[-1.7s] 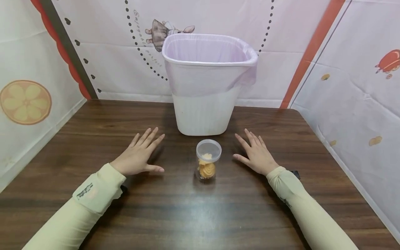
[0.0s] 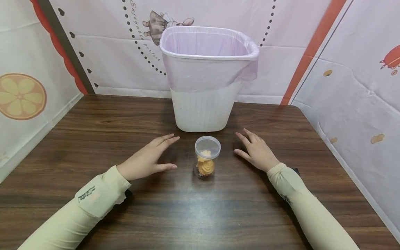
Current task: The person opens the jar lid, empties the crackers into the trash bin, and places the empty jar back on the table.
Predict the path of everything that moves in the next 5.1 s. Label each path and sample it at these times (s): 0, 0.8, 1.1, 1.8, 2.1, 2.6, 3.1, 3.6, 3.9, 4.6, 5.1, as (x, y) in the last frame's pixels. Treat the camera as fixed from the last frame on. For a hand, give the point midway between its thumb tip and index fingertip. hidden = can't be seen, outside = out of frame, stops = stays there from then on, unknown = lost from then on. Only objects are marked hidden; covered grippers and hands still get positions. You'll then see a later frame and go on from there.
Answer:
left hand: (175, 152) (193, 157) (201, 156) stops

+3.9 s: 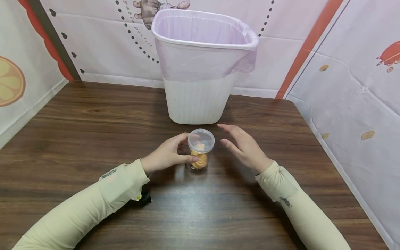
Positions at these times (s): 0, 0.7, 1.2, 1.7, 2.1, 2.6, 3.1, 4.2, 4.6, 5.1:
clear plastic cracker jar: (199, 153) (199, 154) (199, 154) (198, 151) (195, 147) stops
right hand: (218, 133) (207, 129) (199, 135) (197, 136) (200, 134) (201, 132) (202, 134) (201, 137) stops

